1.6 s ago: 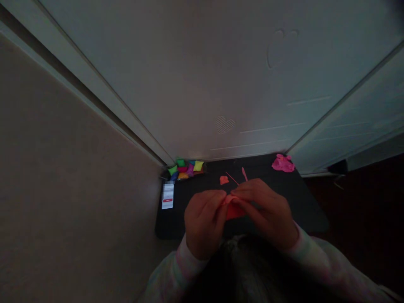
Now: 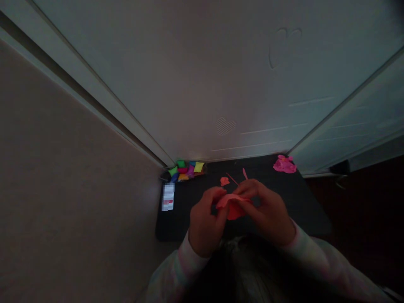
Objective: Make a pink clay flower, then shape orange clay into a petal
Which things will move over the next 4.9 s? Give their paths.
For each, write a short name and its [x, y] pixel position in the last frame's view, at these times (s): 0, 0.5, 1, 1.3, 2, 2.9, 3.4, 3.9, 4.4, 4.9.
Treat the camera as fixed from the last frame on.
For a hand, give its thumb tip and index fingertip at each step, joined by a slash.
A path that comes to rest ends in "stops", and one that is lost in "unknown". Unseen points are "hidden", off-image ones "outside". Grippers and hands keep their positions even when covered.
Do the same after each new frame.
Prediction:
flattened orange clay piece: [233, 206] [233, 206] [232, 204] [235, 224] [223, 233] [220, 249] [206, 230] [217, 229] [227, 215] [229, 216]
left hand: [225, 203]/[225, 192] [226, 202]/[227, 193] [222, 203]/[226, 192] [203, 200]/[224, 197] [231, 227]/[231, 222] [216, 232]/[219, 230] [199, 212]/[202, 217] [224, 222]/[220, 205] [221, 206]/[221, 200] [222, 206]/[225, 200]
right hand: [237, 199]/[240, 201] [237, 197]/[238, 198] [232, 200]/[227, 195] [239, 212]/[233, 210] [222, 232]/[221, 211] [253, 248]/[249, 252] [239, 253]/[231, 262] [227, 221]/[222, 212] [229, 204]/[226, 199] [229, 204]/[225, 204]

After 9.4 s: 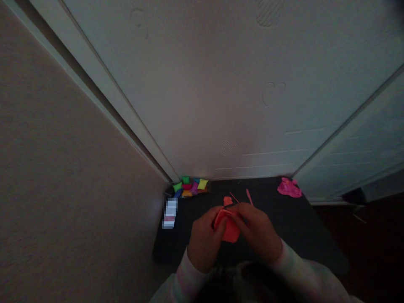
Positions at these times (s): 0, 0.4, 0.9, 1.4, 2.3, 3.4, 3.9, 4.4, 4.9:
flattened orange clay piece: [229, 226] [229, 226] [227, 226] [227, 223] [234, 239] [269, 246] [299, 264] [302, 240] [269, 221]
left hand: [223, 218]/[226, 211] [222, 216]/[223, 218] [219, 217]/[223, 217] [214, 221]/[217, 211] [230, 235]/[227, 222] [269, 244]/[264, 234] [282, 265]/[281, 252] [281, 237]/[288, 230] [256, 219]/[261, 212]
right hand: [231, 216]/[226, 215] [232, 214]/[229, 214] [230, 216]/[228, 216] [236, 217]/[228, 212] [249, 231]/[248, 235] [283, 246]/[276, 238] [307, 268]/[306, 256] [314, 239]/[321, 243] [274, 218]/[280, 221]

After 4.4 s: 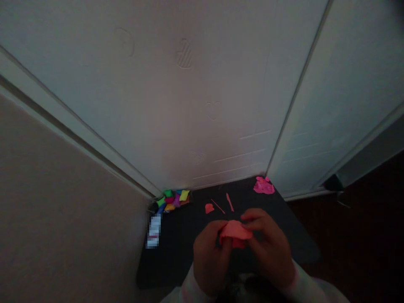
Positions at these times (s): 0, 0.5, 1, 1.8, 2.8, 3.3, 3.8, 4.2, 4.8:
flattened orange clay piece: [235, 233] [217, 222] [220, 237] [220, 270] [216, 267] [219, 270] [211, 262] [216, 256] [216, 265]
left hand: [223, 234]/[228, 227] [209, 221]/[213, 214] [210, 237]/[216, 233] [212, 258]/[215, 255] [206, 261]/[209, 250] [209, 263]/[213, 253] [202, 257]/[205, 248] [208, 256]/[210, 246] [212, 261]/[208, 241]
right hand: [243, 230]/[245, 232] [221, 218]/[222, 220] [223, 240]/[221, 239] [220, 258]/[216, 253] [221, 258]/[219, 255] [220, 265]/[217, 258] [209, 257]/[208, 250] [224, 256]/[222, 255] [222, 259]/[217, 257]

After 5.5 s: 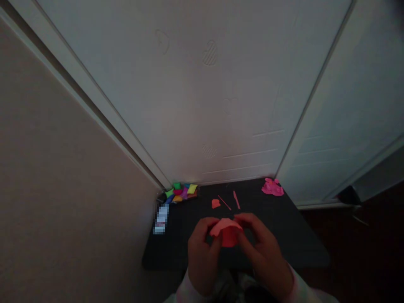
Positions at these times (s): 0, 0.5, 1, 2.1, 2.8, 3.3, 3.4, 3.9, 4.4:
flattened orange clay piece: [227, 231] [230, 244] [231, 237] [229, 236] [223, 232] [222, 233] [222, 235] [219, 239] [217, 241]
left hand: [219, 231]/[220, 224] [221, 244]/[222, 234] [221, 235]/[222, 228] [219, 240]/[222, 231] [216, 231]/[220, 236] [217, 230]/[219, 230] [215, 229]/[219, 224] [210, 234]/[213, 225] [208, 235]/[211, 239]
right hand: [237, 232]/[234, 220] [236, 242]/[228, 232] [235, 238]/[229, 228] [232, 237]/[225, 235] [222, 229]/[223, 239] [223, 227]/[224, 238] [223, 229]/[224, 239] [221, 231]/[217, 231] [219, 234]/[219, 240]

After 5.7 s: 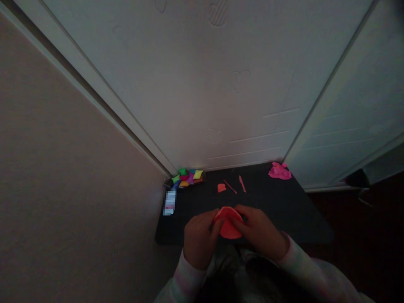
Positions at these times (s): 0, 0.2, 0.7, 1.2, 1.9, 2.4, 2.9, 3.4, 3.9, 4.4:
flattened orange clay piece: [229, 222] [230, 223] [231, 225] [231, 229] [236, 228] [233, 225] [217, 221] [218, 216] stops
left hand: [220, 220]/[222, 214] [219, 218]/[222, 214] [223, 218]/[225, 213] [221, 219]/[224, 214] [227, 217]/[228, 211] [207, 203]/[226, 202] [211, 207]/[215, 207] [213, 206]/[218, 204] [212, 206]/[218, 204] [208, 206]/[215, 202]
right hand: [229, 216]/[233, 224] [230, 216]/[233, 224] [231, 218]/[233, 225] [230, 218]/[227, 214] [235, 212]/[232, 217] [234, 211]/[231, 212] [236, 212]/[232, 209] [219, 233]/[217, 227] [220, 230]/[217, 230] [219, 233]/[217, 226]

